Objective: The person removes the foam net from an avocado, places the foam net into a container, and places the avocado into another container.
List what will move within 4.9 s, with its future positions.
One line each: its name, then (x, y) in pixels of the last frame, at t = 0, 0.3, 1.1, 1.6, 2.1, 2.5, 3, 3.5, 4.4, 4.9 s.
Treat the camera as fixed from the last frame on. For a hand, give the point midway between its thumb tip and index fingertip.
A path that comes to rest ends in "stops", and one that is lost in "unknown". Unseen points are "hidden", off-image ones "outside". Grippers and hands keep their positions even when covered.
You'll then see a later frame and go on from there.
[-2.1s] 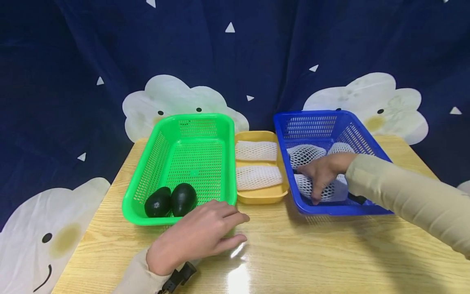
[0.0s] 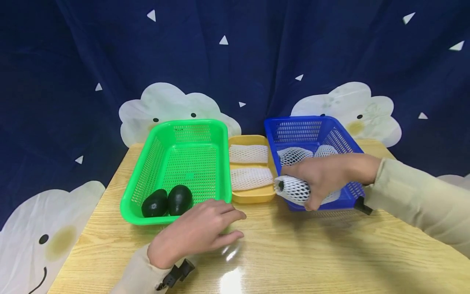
dark avocado: (295, 189) (284, 212) (271, 238) (271, 245) (269, 242) stops
white foam net: (297, 190) (286, 213) (273, 239) (273, 246) (271, 243) (270, 242) (269, 241) (269, 241) (270, 242) (272, 242)
left hand: (245, 225) (247, 228) (250, 237) (253, 240) (256, 250) (258, 245) (260, 240) (262, 238) (264, 243) (266, 242)
right hand: (296, 196) (288, 219) (271, 243) (271, 250) (269, 247) (266, 245) (269, 246) (269, 245) (272, 248) (274, 248)

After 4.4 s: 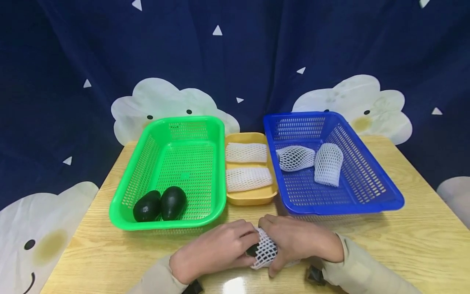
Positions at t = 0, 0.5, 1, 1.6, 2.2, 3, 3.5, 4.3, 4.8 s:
dark avocado: (262, 248) (264, 248) (264, 249) (266, 249) (266, 248) (264, 248) (261, 248) (255, 248) (252, 249)
right hand: (268, 255) (270, 255) (267, 251) (268, 251) (272, 254) (273, 253) (270, 254) (270, 246) (270, 248)

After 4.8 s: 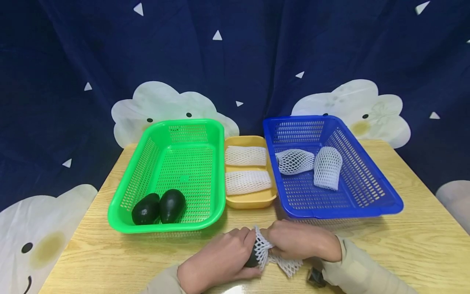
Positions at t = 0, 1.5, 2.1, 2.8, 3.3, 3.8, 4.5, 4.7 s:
dark avocado: (251, 252) (242, 247) (237, 239) (216, 209) (199, 200) (196, 196) stops
left hand: (260, 253) (254, 251) (253, 241) (233, 208) (216, 199) (210, 194) (202, 190) (206, 189)

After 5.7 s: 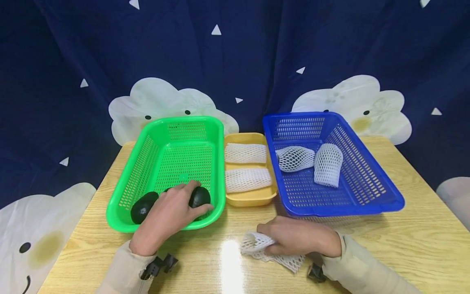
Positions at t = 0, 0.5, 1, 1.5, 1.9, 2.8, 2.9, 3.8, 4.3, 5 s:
white foam net: (269, 252) (269, 252) (269, 251) (269, 251) (269, 252) (269, 253) (269, 253) (264, 254) (261, 230) (259, 187)
left hand: (207, 195) (208, 198) (209, 201) (210, 198) (210, 195) (214, 194) (216, 195) (219, 197) stops
right hand: (268, 248) (267, 247) (267, 248) (267, 248) (267, 248) (267, 248) (267, 249) (258, 252) (262, 225) (262, 184)

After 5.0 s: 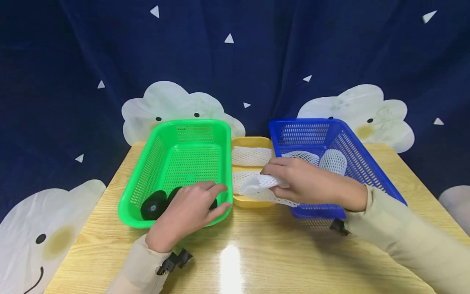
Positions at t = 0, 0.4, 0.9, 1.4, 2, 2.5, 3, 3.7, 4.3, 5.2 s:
white foam net: (267, 187) (260, 177) (256, 163) stops
white foam net: (301, 157) (301, 157) (301, 157) (301, 157) (301, 157) (301, 157) (301, 157) (294, 159) (292, 158) (292, 155)
right hand: (269, 184) (263, 171) (257, 160) (253, 157) (249, 157) (257, 148) (281, 141) (289, 165) (288, 164) (291, 160)

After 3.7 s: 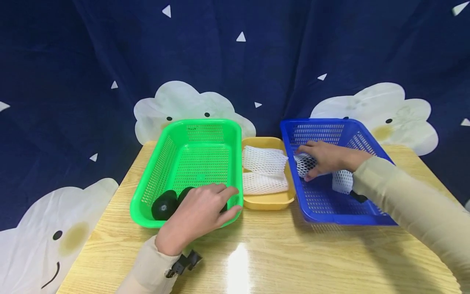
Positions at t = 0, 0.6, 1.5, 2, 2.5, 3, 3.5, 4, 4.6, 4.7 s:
dark avocado: (310, 164) (307, 163) (307, 160) (312, 164) (311, 177) (302, 201) (293, 223) (289, 242) (282, 255) (280, 256)
white foam net: (308, 164) (305, 163) (306, 159) (310, 165) (310, 177) (302, 202) (293, 224) (289, 243) (282, 256) (280, 256)
left hand: (238, 202) (239, 203) (239, 203) (241, 205) (243, 206) (244, 207) (246, 207) (246, 208) (252, 214) (253, 215)
right hand: (301, 167) (299, 165) (303, 162) (307, 165) (305, 176) (295, 199) (287, 218) (284, 238) (276, 254) (275, 254)

